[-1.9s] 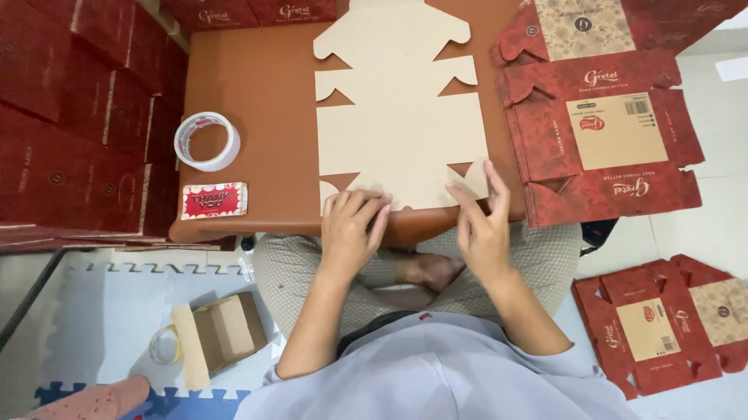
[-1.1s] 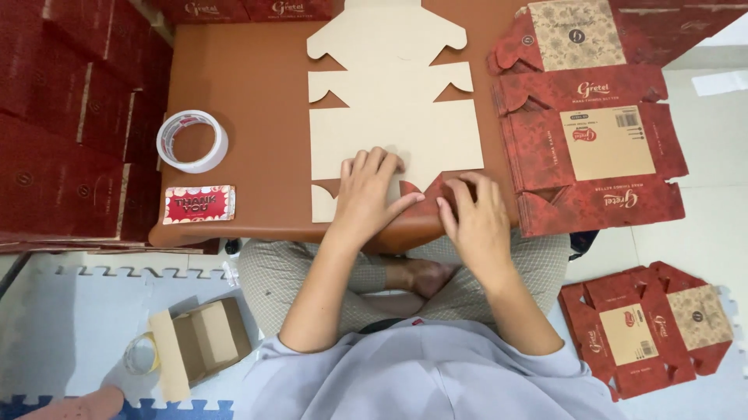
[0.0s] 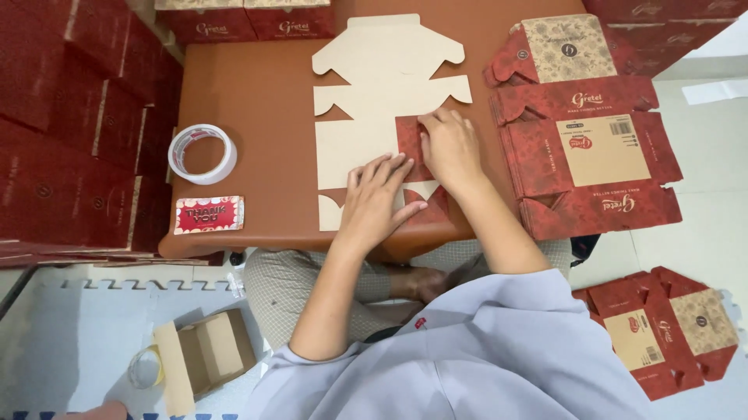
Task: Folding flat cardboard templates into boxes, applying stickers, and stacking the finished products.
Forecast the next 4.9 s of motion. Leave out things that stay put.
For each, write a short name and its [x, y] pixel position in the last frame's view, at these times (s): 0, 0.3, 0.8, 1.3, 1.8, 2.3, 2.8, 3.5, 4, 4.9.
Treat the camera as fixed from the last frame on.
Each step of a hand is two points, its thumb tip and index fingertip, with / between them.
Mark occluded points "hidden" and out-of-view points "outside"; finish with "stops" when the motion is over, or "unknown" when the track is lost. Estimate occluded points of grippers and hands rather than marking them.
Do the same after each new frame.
red and tan cardboard box template: [389, 131] [390, 128] [385, 127] [384, 128] [377, 126] [379, 128] [377, 131] [368, 139] [376, 133] [386, 140]
left hand: [422, 208]/[412, 163] [425, 206]/[412, 163] [425, 205]/[412, 162] [424, 206]/[411, 163] [425, 204]/[407, 159] [416, 194]/[407, 160] [406, 200]/[399, 156] [339, 228]/[301, 202] [389, 243]/[370, 207] [388, 242]/[396, 209]
right hand: [425, 136]/[422, 118] [421, 134]/[425, 104] [425, 123]/[421, 101] [415, 92]/[427, 65] [399, 60]/[411, 34] [402, 77]/[421, 48] [414, 167]/[427, 129] [403, 245]/[402, 209] [400, 248]/[407, 208] [404, 236]/[402, 219]

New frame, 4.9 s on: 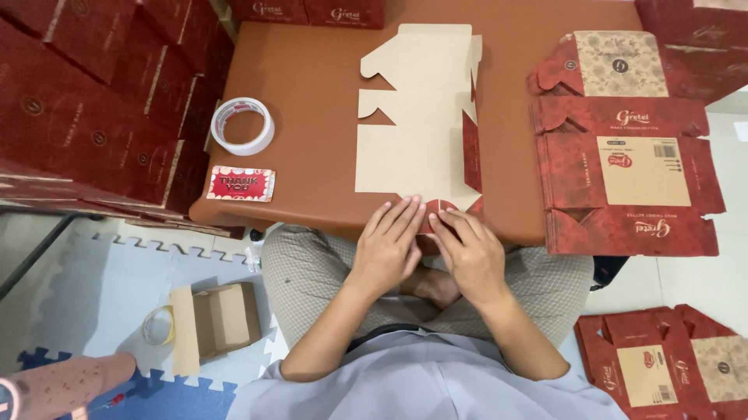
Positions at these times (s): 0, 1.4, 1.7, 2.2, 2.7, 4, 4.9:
red and tan cardboard box template: [425, 134] [440, 135] [439, 137] [440, 135] [443, 135] [440, 135] [445, 140]
left hand: [413, 236]/[426, 204] [416, 189]/[414, 154] [428, 161]/[411, 134] [424, 153]/[374, 108] [428, 146]/[445, 92] [419, 115]/[412, 83] [428, 84]/[414, 59]
right hand: [429, 233]/[430, 215] [424, 225]/[428, 183] [424, 227]/[427, 185] [423, 226]/[426, 184] [422, 226]/[428, 183] [422, 226]/[428, 183] [455, 229]/[438, 202]

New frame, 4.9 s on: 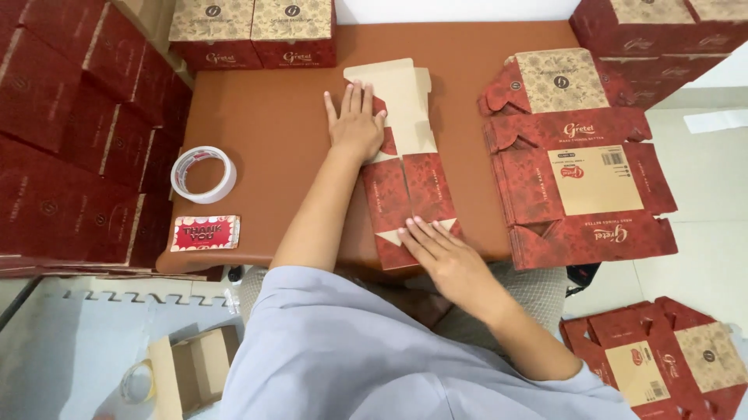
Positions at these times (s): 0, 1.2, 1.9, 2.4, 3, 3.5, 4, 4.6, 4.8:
red and tan cardboard box template: [403, 167] [393, 175] [391, 174] [381, 176] [399, 188] [381, 187] [362, 194] [367, 189] [370, 190]
left hand: [383, 112]/[368, 89] [420, 199]/[420, 172] [418, 208]/[419, 202] [413, 208]/[415, 210] [393, 248]/[402, 254] [391, 278]/[394, 247] [358, 293]/[354, 290] [350, 256]/[350, 254] [354, 254]/[354, 252]
right hand: [418, 256]/[398, 231] [495, 215]/[512, 175] [468, 213]/[467, 211] [452, 211]/[441, 214] [513, 201]/[500, 191] [431, 281]/[428, 273] [393, 250]/[397, 249] [382, 230]/[367, 232] [377, 230]/[364, 229]

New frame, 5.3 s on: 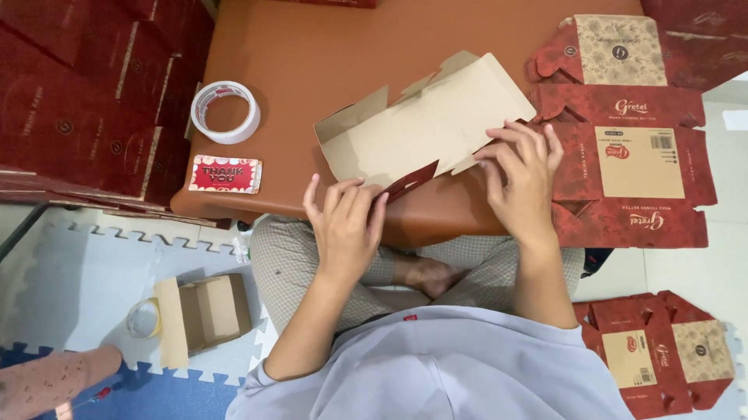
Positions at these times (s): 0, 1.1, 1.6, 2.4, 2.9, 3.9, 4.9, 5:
red and tan cardboard box template: [409, 135] [403, 135] [405, 132] [440, 136] [437, 133] [433, 129] [425, 121] [425, 121]
left hand: [386, 193]/[383, 190] [388, 196]/[383, 196] [396, 205]/[385, 176] [412, 171]/[416, 170] [364, 137]/[370, 134] [427, 207]/[427, 190] [213, 189]/[212, 180] [213, 187]/[212, 180]
right hand: [479, 157]/[480, 158] [426, 174]/[414, 178] [442, 180]/[425, 178] [452, 207]/[447, 200] [454, 196]/[457, 192] [480, 183]/[475, 159] [240, 192]/[230, 174] [242, 191]/[234, 177]

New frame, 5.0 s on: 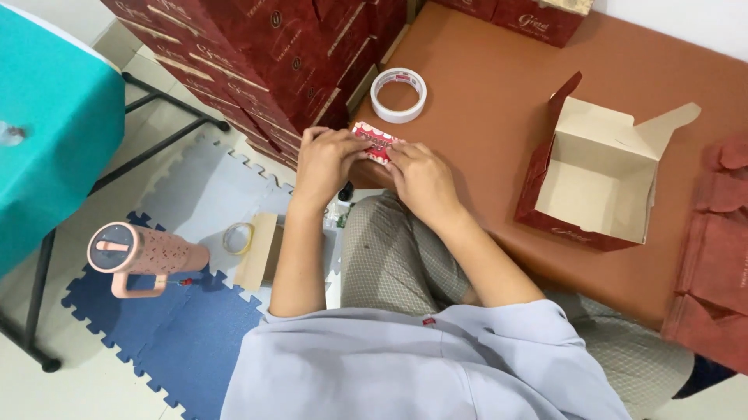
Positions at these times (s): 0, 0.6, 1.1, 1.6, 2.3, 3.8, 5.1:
red thank-you sticker: [375, 142] [377, 146] [378, 147] [377, 146] [379, 146] [379, 141] [599, 185]
left hand: [369, 154]/[369, 149] [366, 158]/[366, 144] [367, 160]/[366, 146] [367, 160]/[367, 142] [367, 157]/[366, 131] [368, 143]/[368, 133] [557, 172]/[554, 180]
right hand: [389, 168]/[387, 153] [392, 172]/[388, 150] [392, 167]/[389, 142] [387, 170]/[385, 142] [392, 169]/[389, 142] [394, 138]/[394, 137] [612, 184]/[620, 197]

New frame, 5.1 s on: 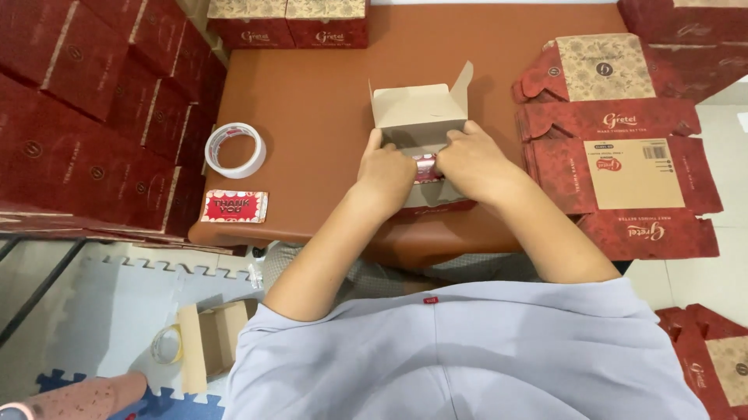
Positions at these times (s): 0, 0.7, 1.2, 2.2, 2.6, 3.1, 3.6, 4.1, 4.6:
red and tan cardboard box template: [423, 146] [431, 150] [432, 160] [430, 173] [432, 178] [431, 176] [433, 174] stops
left hand: [395, 170]/[398, 177] [366, 96]/[362, 73] [368, 152]/[364, 130] [384, 184]/[370, 145] [382, 191]/[375, 143] [377, 199]/[380, 157] [398, 215]/[400, 189] [393, 208]/[394, 192] [390, 205]/[392, 202]
right hand: [441, 160]/[450, 168] [499, 74]/[501, 45] [497, 145]/[508, 122] [472, 175]/[473, 137] [476, 183]/[471, 144] [486, 188]/[475, 163] [491, 189]/[481, 171] [482, 202]/[480, 190] [480, 194]/[478, 184]

